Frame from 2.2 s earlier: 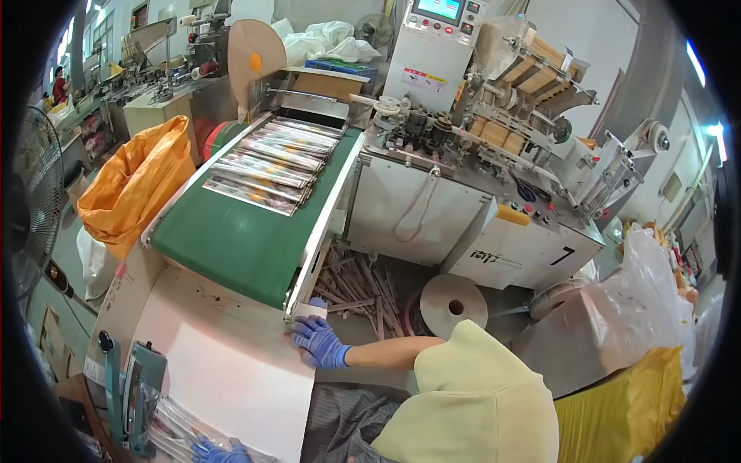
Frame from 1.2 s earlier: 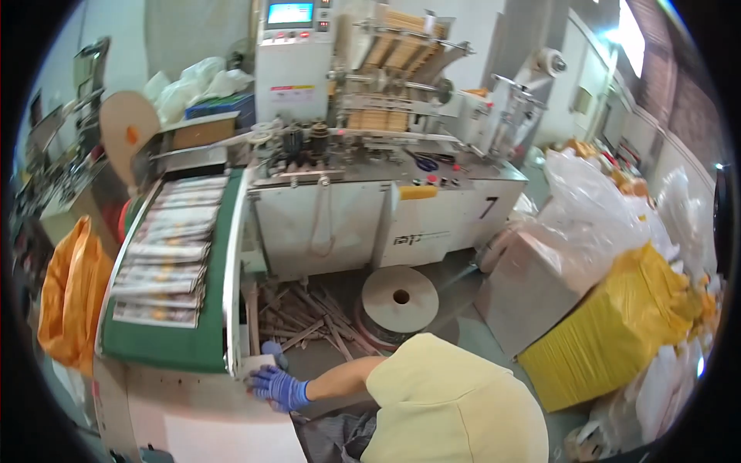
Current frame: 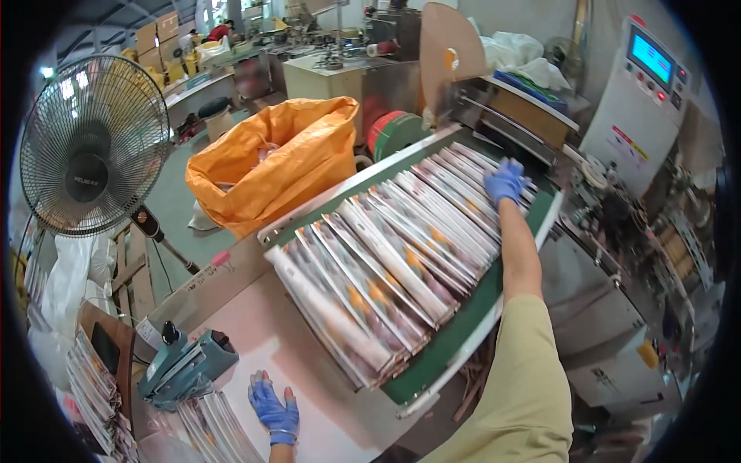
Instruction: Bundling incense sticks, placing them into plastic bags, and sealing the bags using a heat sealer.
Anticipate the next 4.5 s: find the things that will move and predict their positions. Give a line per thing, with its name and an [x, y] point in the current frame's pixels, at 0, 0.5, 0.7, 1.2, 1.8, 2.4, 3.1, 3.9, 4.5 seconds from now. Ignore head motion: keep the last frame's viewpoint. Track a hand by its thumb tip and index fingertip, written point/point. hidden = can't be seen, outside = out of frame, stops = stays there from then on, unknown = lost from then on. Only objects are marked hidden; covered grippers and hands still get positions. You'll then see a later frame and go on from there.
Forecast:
bundle of paper-wrapped sticks: [396, 255] [345, 313] [296, 365] [265, 420] outside outside outside outside outside
small clear plastic bag: hidden hidden hidden [202, 460] [202, 460] [203, 458] [221, 414] outside outside
left hand: [289, 391]/[264, 375] [270, 345]/[264, 334] [258, 335]/[258, 326] [269, 392]/[258, 370] outside/[179, 412] outside outside/[257, 461] outside outside
right hand: [486, 169]/[501, 162] [383, 240]/[391, 233] [290, 307]/[309, 289] [267, 386]/[266, 381] outside/[204, 405] outside outside/[265, 448] outside outside

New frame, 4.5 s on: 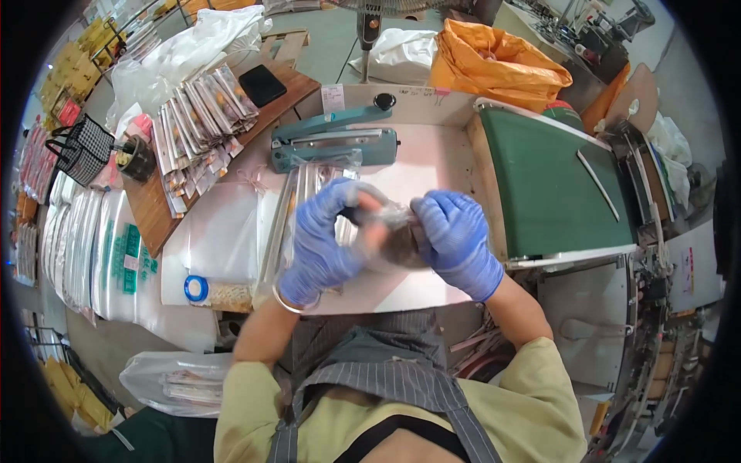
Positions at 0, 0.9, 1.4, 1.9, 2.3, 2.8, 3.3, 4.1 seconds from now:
bundle of paper-wrapped sticks: [394, 235] [328, 223] [350, 283] [110, 364] [195, 417] [196, 416] [217, 419] hidden
sealed pack of wrapped sticks: [299, 203] [329, 280] [340, 303] [127, 388] [201, 425] [200, 424] [224, 428] hidden
small clear plastic bag: [389, 226] [330, 220] [351, 278] [110, 341] [196, 414] [197, 414] [218, 417] hidden
large translucent plastic sack: [179, 383] [179, 383] [179, 383] [219, 405] [210, 403] [219, 400] [239, 409] [147, 426]
left hand: [390, 226]/[384, 204] [308, 202]/[283, 187] [340, 296]/[320, 272] [129, 384]/[124, 377] [180, 420]/[163, 405] [171, 411]/[166, 403] [185, 398]/[183, 392] [190, 460]/[190, 459]
right hand: [407, 218]/[416, 204] [389, 121]/[387, 116] [369, 303]/[373, 277] [152, 390]/[127, 344] [218, 426]/[186, 395] [223, 427]/[198, 402] [223, 429]/[209, 408] [191, 428]/[192, 428]

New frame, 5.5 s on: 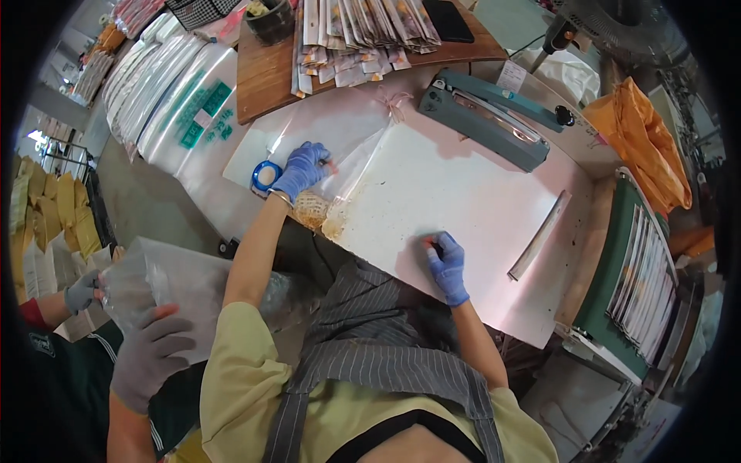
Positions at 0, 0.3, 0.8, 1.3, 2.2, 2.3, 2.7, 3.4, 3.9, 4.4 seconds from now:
bundle of paper-wrapped sticks: [640, 284] [640, 284] [640, 284] [640, 284] [640, 284] [640, 284] [640, 284] [640, 284] [648, 270] [593, 245]
small clear plastic bag: [336, 150] [340, 155] [365, 148] [374, 144] [366, 145] [363, 146] [397, 158] [421, 171] stops
left hand: [326, 170]/[325, 162] [352, 192]/[364, 188] [379, 169]/[376, 165] [381, 164]/[378, 161] [362, 150]/[351, 132] [350, 143]/[339, 122] [380, 138]/[365, 110] [383, 216]/[401, 194] [538, 211]/[537, 183] [560, 209]/[550, 192]
right hand: [430, 244]/[429, 241] [401, 228]/[400, 223] [373, 180]/[380, 178] [399, 171]/[395, 177] [403, 187]/[414, 202] [407, 188]/[416, 202] [420, 187]/[420, 191] [493, 216]/[526, 182] [621, 237]/[632, 241] [561, 204]/[556, 208]

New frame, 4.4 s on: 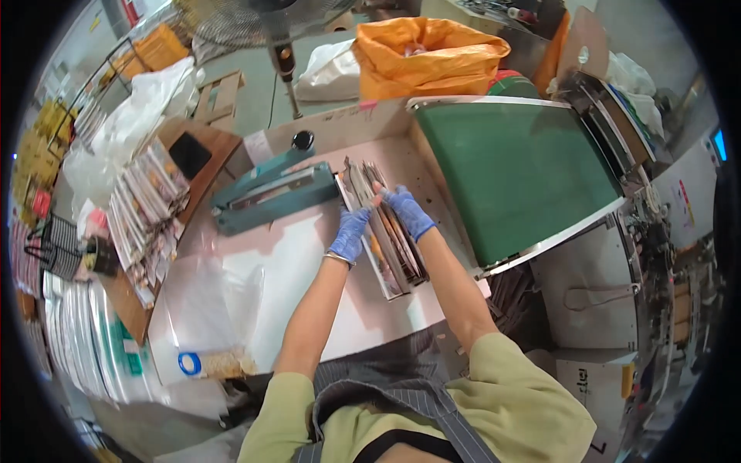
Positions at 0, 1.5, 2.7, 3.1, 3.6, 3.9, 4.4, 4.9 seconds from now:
bundle of paper-wrapped sticks: [380, 229] [333, 361] [347, 303] [363, 332] [293, 291] [322, 270] [304, 254] [291, 266]
small clear plastic bag: [232, 301] [219, 300] [290, 245] [340, 317] [279, 287] [310, 257] [300, 249] [289, 261]
left hand: [376, 201]/[365, 193] [250, 330]/[237, 311] [305, 314]/[320, 307] [331, 373]/[327, 359] [228, 251]/[234, 248] [327, 282]/[302, 235] [269, 228]/[279, 228] [221, 329]/[212, 324]
right hand: [378, 193]/[387, 194] [275, 324]/[273, 327] [350, 269]/[337, 270] [392, 338]/[376, 324] [303, 238]/[311, 226] [305, 199]/[311, 191] [297, 142]/[295, 139] [317, 154]/[314, 149]

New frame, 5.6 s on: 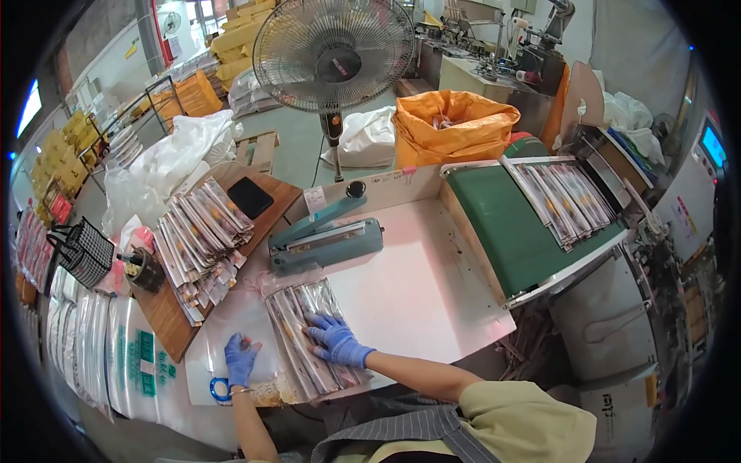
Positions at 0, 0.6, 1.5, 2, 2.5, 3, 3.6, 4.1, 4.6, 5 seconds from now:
bundle of paper-wrapped sticks: [564, 199] [564, 199] [564, 199] [564, 199] [564, 199] [564, 199] [526, 221] [499, 281] [550, 240] [547, 238]
small clear plastic bag: [243, 330] [260, 321] [269, 319] [293, 306] [298, 305] [340, 304] [333, 308] hidden hidden hidden
left hand: [261, 345]/[249, 340] [266, 332]/[265, 333] [288, 333]/[286, 338] [307, 332]/[294, 315] [303, 336]/[291, 319] [359, 315]/[349, 305] [434, 270]/[422, 254] [416, 245]/[399, 241] [392, 281]/[387, 260] [405, 314]/[401, 292]
right hand: [313, 347]/[308, 329] [300, 329]/[303, 323] [316, 324]/[319, 321] [320, 329]/[325, 327] [317, 301]/[320, 286] [387, 287]/[401, 268] [558, 199]/[565, 202] [421, 241]/[429, 231] [427, 281]/[428, 226] [445, 302]/[444, 246]

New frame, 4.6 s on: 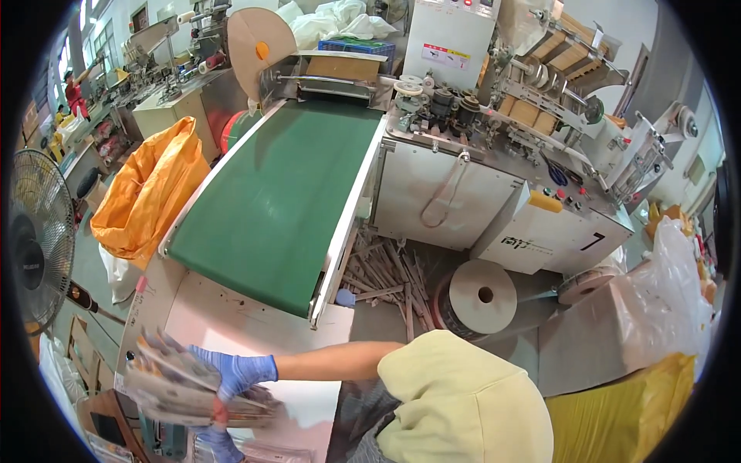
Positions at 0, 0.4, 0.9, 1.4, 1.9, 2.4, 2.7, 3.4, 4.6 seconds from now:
teal heat sealer: [162, 440] [162, 440] [162, 440] [162, 440] [162, 440] [162, 440] [162, 440] [162, 415] outside
bundle of paper-wrapped sticks: [191, 388] [154, 444] hidden outside hidden hidden hidden outside hidden
small clear plastic bag: hidden hidden [236, 459] [258, 449] [275, 436] [211, 416] [203, 398] [236, 435] outside
left hand: [218, 408]/[200, 391] [256, 416]/[234, 404] outside/[266, 462] outside outside/[237, 456] [156, 434]/[158, 434] [218, 402]/[196, 396] [199, 434]/[206, 439] unknown
right hand: [218, 414]/[176, 358] [241, 426]/[186, 392] [252, 447]/[248, 452] [261, 451]/[262, 450] [304, 411]/[288, 408] [183, 397]/[168, 396] [137, 379]/[140, 373] [154, 355]/[151, 353] outside

